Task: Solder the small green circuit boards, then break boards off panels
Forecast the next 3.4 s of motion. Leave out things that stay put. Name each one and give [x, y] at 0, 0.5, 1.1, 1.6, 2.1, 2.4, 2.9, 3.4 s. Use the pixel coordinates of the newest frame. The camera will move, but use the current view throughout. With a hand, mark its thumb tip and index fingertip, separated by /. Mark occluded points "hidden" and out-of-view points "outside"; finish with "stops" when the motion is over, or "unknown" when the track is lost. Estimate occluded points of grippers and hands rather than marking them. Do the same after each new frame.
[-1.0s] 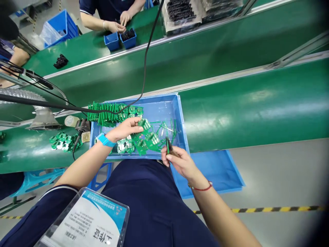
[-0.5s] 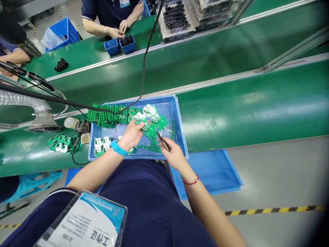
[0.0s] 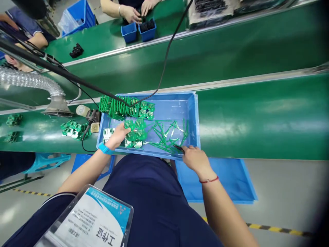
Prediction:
small dark cutting pliers: [179, 148] [168, 145] [175, 155] [179, 145] [175, 148] [173, 149] [173, 146] hidden
green circuit board panel: [135, 130] [133, 139] stops
green circuit board panel: [145, 110] [145, 110] [148, 110] [165, 124] [156, 126] [154, 130] [155, 127] [167, 137]
left hand: [133, 129]/[133, 128] [127, 140]/[126, 135] [152, 113]/[153, 105] [159, 118]/[156, 120] [148, 119]/[147, 120] [146, 123]/[143, 122] [151, 127]/[150, 126] [125, 112]/[113, 96]
right hand: [186, 153]/[181, 149] [174, 149]/[169, 142] [180, 161]/[175, 151] [178, 153]/[172, 140] [171, 152]/[166, 146] [171, 153]/[165, 144] [167, 150]/[169, 143] [171, 141]/[171, 138]

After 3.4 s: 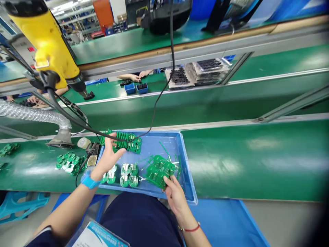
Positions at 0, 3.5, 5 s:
green circuit board panel: [160, 172] [169, 170] [132, 153]
yellow heat gun: [46, 43] hidden [71, 82]
right hand: [164, 176]/[164, 173] [173, 175]/[173, 167] [157, 188]/[152, 178]

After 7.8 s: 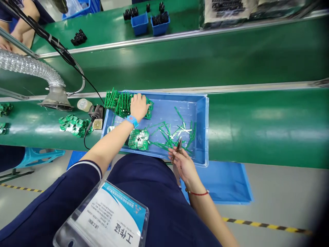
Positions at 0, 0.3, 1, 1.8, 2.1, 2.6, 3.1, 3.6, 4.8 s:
small dark cutting pliers: [177, 148] [178, 153] [180, 152] [182, 146] [184, 149] [194, 149] [188, 149] [188, 147] [180, 130]
green circuit board panel: [146, 108] [147, 109] [147, 109] [174, 121] [177, 124] [174, 124] [175, 131] [160, 127] [170, 150]
left hand: [147, 105]/[144, 98] [150, 105]/[147, 98] [152, 109]/[151, 104] [163, 117]/[161, 108] [164, 120]/[162, 111] [163, 120]/[160, 113] [163, 125]/[161, 116] [157, 125]/[155, 125] [169, 143]/[167, 133]
right hand: [172, 152]/[174, 149] [173, 157]/[174, 154] [174, 155]/[174, 150] [181, 157]/[174, 140] [181, 157]/[174, 145] [190, 157]/[183, 140] [187, 156]/[179, 144] [185, 152]/[177, 143] [172, 142]/[171, 135]

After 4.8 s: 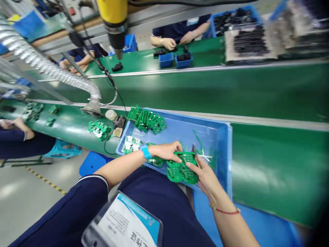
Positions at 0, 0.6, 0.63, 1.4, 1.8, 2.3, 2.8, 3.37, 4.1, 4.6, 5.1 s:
small dark cutting pliers: [195, 151] [185, 151] [189, 152] [197, 174] [205, 174] [205, 184] [201, 170] [201, 180] [193, 172] [192, 170] [191, 174]
green circuit board panel: [182, 167] [170, 138] [168, 137] [182, 155] [190, 153] [187, 161] [186, 136] [193, 136] stops
green circuit board panel: hidden hidden hidden [165, 125] [165, 125] [165, 125] [165, 125] [161, 123] [175, 132] [190, 147] [194, 154]
left hand: [182, 162]/[181, 151] [169, 134]/[165, 130] [168, 133]/[165, 129] [174, 145]/[174, 143] [179, 145]/[174, 139] [179, 147]/[176, 151] [183, 129]/[182, 130] [172, 128]/[164, 118] [168, 127]/[167, 127] [174, 135]/[169, 133] [171, 143]/[170, 135]
right hand: [185, 161]/[185, 154] [180, 152]/[182, 149] [182, 154]/[184, 150] [191, 179]/[183, 169] [205, 182]/[193, 164] [196, 184]/[186, 178] [205, 179]/[205, 173] [202, 188]/[198, 176] [191, 179]/[187, 166] [191, 180]/[183, 162] [188, 175]/[183, 171]

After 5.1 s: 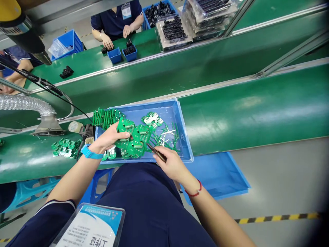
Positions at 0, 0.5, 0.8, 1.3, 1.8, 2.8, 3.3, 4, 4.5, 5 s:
small dark cutting pliers: [157, 153] [161, 146] [171, 143] [172, 136] [168, 140] [158, 147] [162, 148] [165, 153] [170, 141] [171, 139]
green circuit board panel: [133, 139] [138, 133] [136, 127] [150, 139] [160, 133] [131, 137] [131, 139] [138, 140] [149, 133] [153, 130]
left hand: [130, 134]/[130, 127] [136, 128]/[137, 130] [138, 129]/[132, 122] [149, 140]/[148, 133] [147, 137]/[148, 131] [130, 130]/[127, 126] [130, 132]/[129, 129] [138, 133]/[137, 133] [147, 131]/[144, 128] [151, 132]/[148, 127]
right hand: [155, 155]/[151, 153] [160, 151]/[156, 148] [174, 149]/[172, 145] [163, 142]/[164, 134] [162, 135]/[162, 133] [161, 157]/[150, 144] [158, 154]/[152, 147] [159, 155]/[153, 149] [165, 144]/[166, 142] [167, 143]/[169, 138]

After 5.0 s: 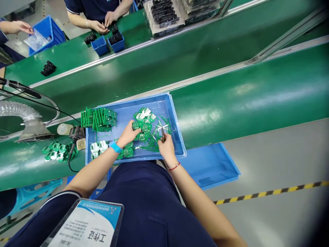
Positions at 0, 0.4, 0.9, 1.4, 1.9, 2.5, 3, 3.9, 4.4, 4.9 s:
small dark cutting pliers: [163, 136] [169, 144] [172, 146] [155, 148] [151, 155] [148, 151] [146, 160] [158, 147] [157, 145] [156, 144]
green circuit board panel: [142, 130] [150, 116] [149, 115] [145, 115] stops
green circuit board panel: [110, 118] [110, 118] [110, 118] [109, 118] [108, 117] [123, 135] [120, 143] [131, 139] [140, 143] [140, 142]
left hand: [142, 130]/[138, 126] [150, 116]/[149, 115] [145, 112]/[143, 105] [108, 121]/[101, 117] [111, 115]/[108, 108] [116, 129]/[114, 124] [111, 136]/[113, 130] [127, 134]/[124, 128] [139, 139]/[135, 134] [137, 137]/[134, 135]
right hand: [159, 140]/[161, 134] [164, 148]/[166, 142] [167, 149]/[167, 144] [157, 157]/[151, 145] [152, 164]/[147, 150] [148, 165]/[141, 144] [142, 168]/[135, 157] [163, 153]/[157, 143] [163, 152]/[159, 147] [152, 146]/[152, 143]

